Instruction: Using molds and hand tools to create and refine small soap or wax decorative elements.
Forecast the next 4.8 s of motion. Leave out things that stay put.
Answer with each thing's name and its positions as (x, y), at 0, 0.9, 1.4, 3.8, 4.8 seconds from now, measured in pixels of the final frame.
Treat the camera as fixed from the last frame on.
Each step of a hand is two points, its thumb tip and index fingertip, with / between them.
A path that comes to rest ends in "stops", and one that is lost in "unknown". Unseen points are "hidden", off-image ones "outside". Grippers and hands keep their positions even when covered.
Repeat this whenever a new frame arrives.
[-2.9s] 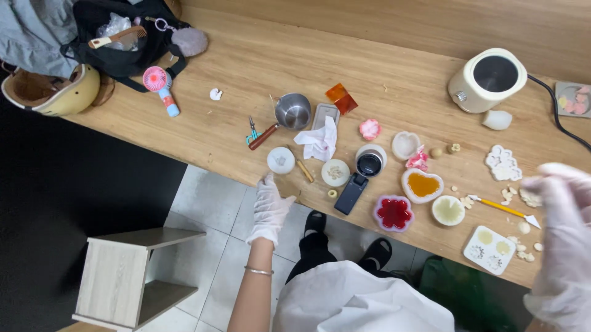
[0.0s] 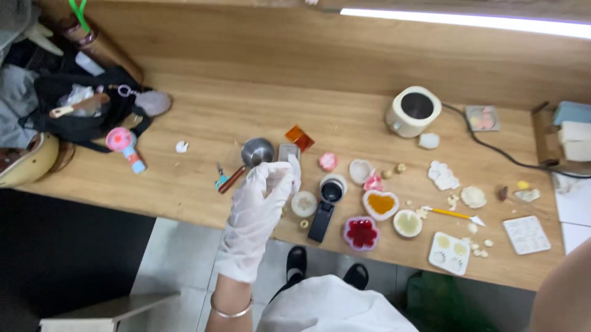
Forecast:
cream round silicone mold: (304, 204) (303, 203) (290, 192) hidden hidden
black folding handheld fan: (325, 210) (325, 210) (325, 210) (325, 210) (317, 192)
left hand: (288, 177)/(284, 169) (302, 210)/(301, 189) (293, 208)/(287, 184) (289, 176)/(277, 155) (326, 208)/(311, 196)
right hand: (470, 7)/outside (334, 244)/(337, 233) (385, 235)/(390, 226) unknown

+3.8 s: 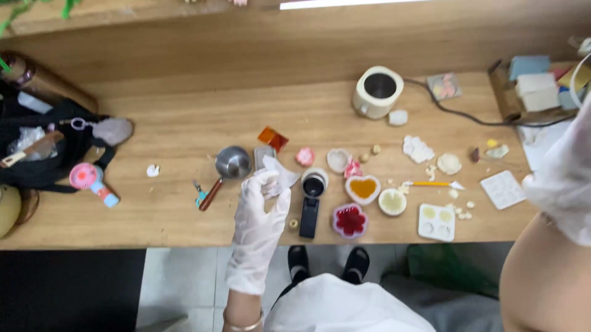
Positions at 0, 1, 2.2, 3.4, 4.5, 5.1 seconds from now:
black folding handheld fan: (311, 207) (316, 200) (284, 192) (274, 199) (267, 183) (267, 174)
deep white round silicone mold: (315, 176) (315, 176) (315, 176) (315, 176) (312, 181) (326, 162)
left hand: (288, 195)/(273, 176) (327, 213)/(309, 203) (292, 201)/(291, 195) (263, 191)/(286, 189) (277, 197)/(259, 184) (294, 193)/(282, 162)

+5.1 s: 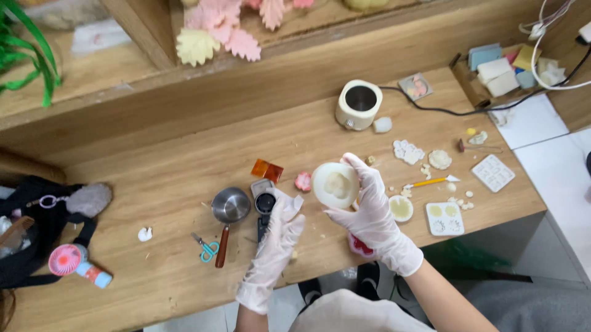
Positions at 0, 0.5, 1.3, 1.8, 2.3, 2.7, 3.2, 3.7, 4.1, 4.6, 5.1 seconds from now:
deep white round silicone mold: (335, 185) (377, 130) hidden outside hidden hidden hidden hidden hidden hidden hidden
translucent flower silicone mold: (331, 170) (331, 170) (331, 170) (331, 170) (331, 170) (331, 170) (331, 170) (322, 167) (343, 194) (333, 201) (326, 206)
left hand: (305, 225)/(281, 195) (379, 183)/(334, 98) unknown
right hand: (328, 210)/(351, 158) (366, 183)/(434, 97) unknown

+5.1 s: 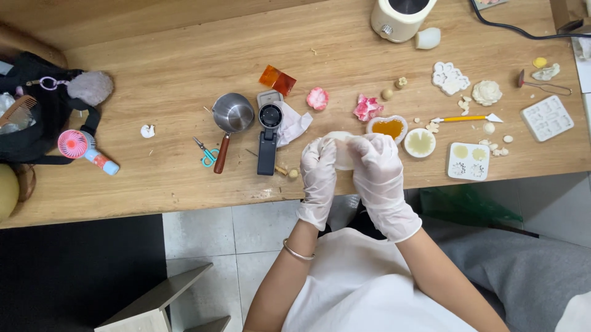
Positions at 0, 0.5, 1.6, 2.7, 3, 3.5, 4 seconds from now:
translucent flower silicone mold: (341, 150) (339, 154) (325, 151) (417, 113) outside hidden hidden
left hand: (332, 144)/(336, 142) (327, 147)/(335, 144) (314, 147)/(317, 138) (372, 109)/(374, 82) unknown
right hand: (354, 151)/(352, 142) (347, 148)/(346, 139) (356, 139)/(360, 114) (447, 127)/(469, 89) outside outside outside

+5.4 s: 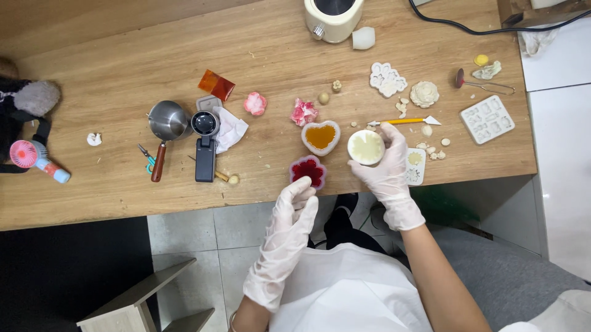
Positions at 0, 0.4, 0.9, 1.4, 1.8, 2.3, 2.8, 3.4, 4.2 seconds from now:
black folding handheld fan: (205, 146) (205, 146) (205, 146) (205, 146) (205, 146) (205, 146) (190, 140) (177, 137) (177, 137)
round mold with pale yellow wax: (366, 148) (341, 165) (272, 176) (183, 192) (184, 191) (175, 191) stops
wooden-handled awl: (218, 173) (218, 173) (218, 173) (218, 173) (218, 173) (218, 173) (222, 168) (253, 152) (231, 167)
crumpled white tissue: (230, 128) (230, 128) (230, 128) (230, 128) (230, 128) (230, 128) (230, 128) (230, 128) (241, 134)
left hand: (314, 202)/(309, 183) (342, 161)/(348, 151) (260, 176)/(265, 169) (165, 192)/(164, 181) (185, 203)/(160, 182) (173, 208)/(140, 185) (200, 171)/(183, 158) (213, 151)/(201, 135) (203, 146)/(202, 133)
right hand: (350, 164)/(384, 128) (332, 194)/(368, 143) (339, 169)/(349, 149) (291, 174)/(300, 158) (271, 190)/(279, 174) (212, 189)/(217, 174) (218, 174)/(220, 163) (253, 169)/(254, 171) (215, 176)/(223, 170)

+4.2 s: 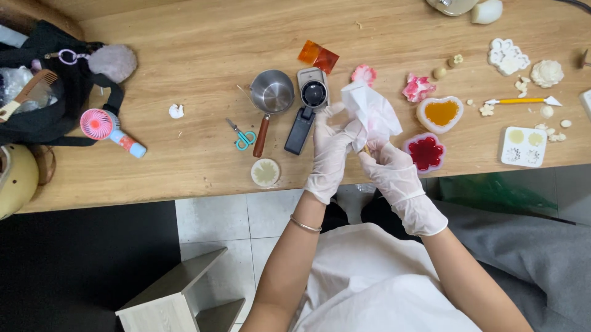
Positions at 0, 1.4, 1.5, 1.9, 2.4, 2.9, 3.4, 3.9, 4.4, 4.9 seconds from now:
wooden-handled awl: (367, 148) (377, 165) (374, 163) (414, 169) (393, 166) (434, 176) (433, 178) (493, 167) (531, 148) (530, 141)
crumpled white tissue: (370, 113) (375, 114) (367, 112) (344, 104) (385, 117) (364, 106) (368, 104) stops
small cream wax bud: (334, 162) (334, 162) (334, 162) (334, 162) (334, 162) (334, 162) (345, 155) (519, 96) (526, 41) outside
left hand: (356, 120)/(345, 108) (366, 126)/(356, 103) (359, 124)/(346, 102) (342, 108)/(331, 92) (375, 116)/(361, 95) (352, 126)/(359, 94) (349, 160)/(350, 146) (460, 112)/(468, 97) (444, 79)/(449, 60) (422, 77)/(431, 56)
right hand: (361, 155)/(365, 149) (382, 185)/(371, 186) (383, 182)/(372, 187) (422, 192)/(405, 192) (403, 189)/(394, 193) (433, 198)/(425, 200) (433, 200)/(428, 201) (500, 186)/(489, 188) (550, 165)/(536, 166) (548, 157)/(539, 160)

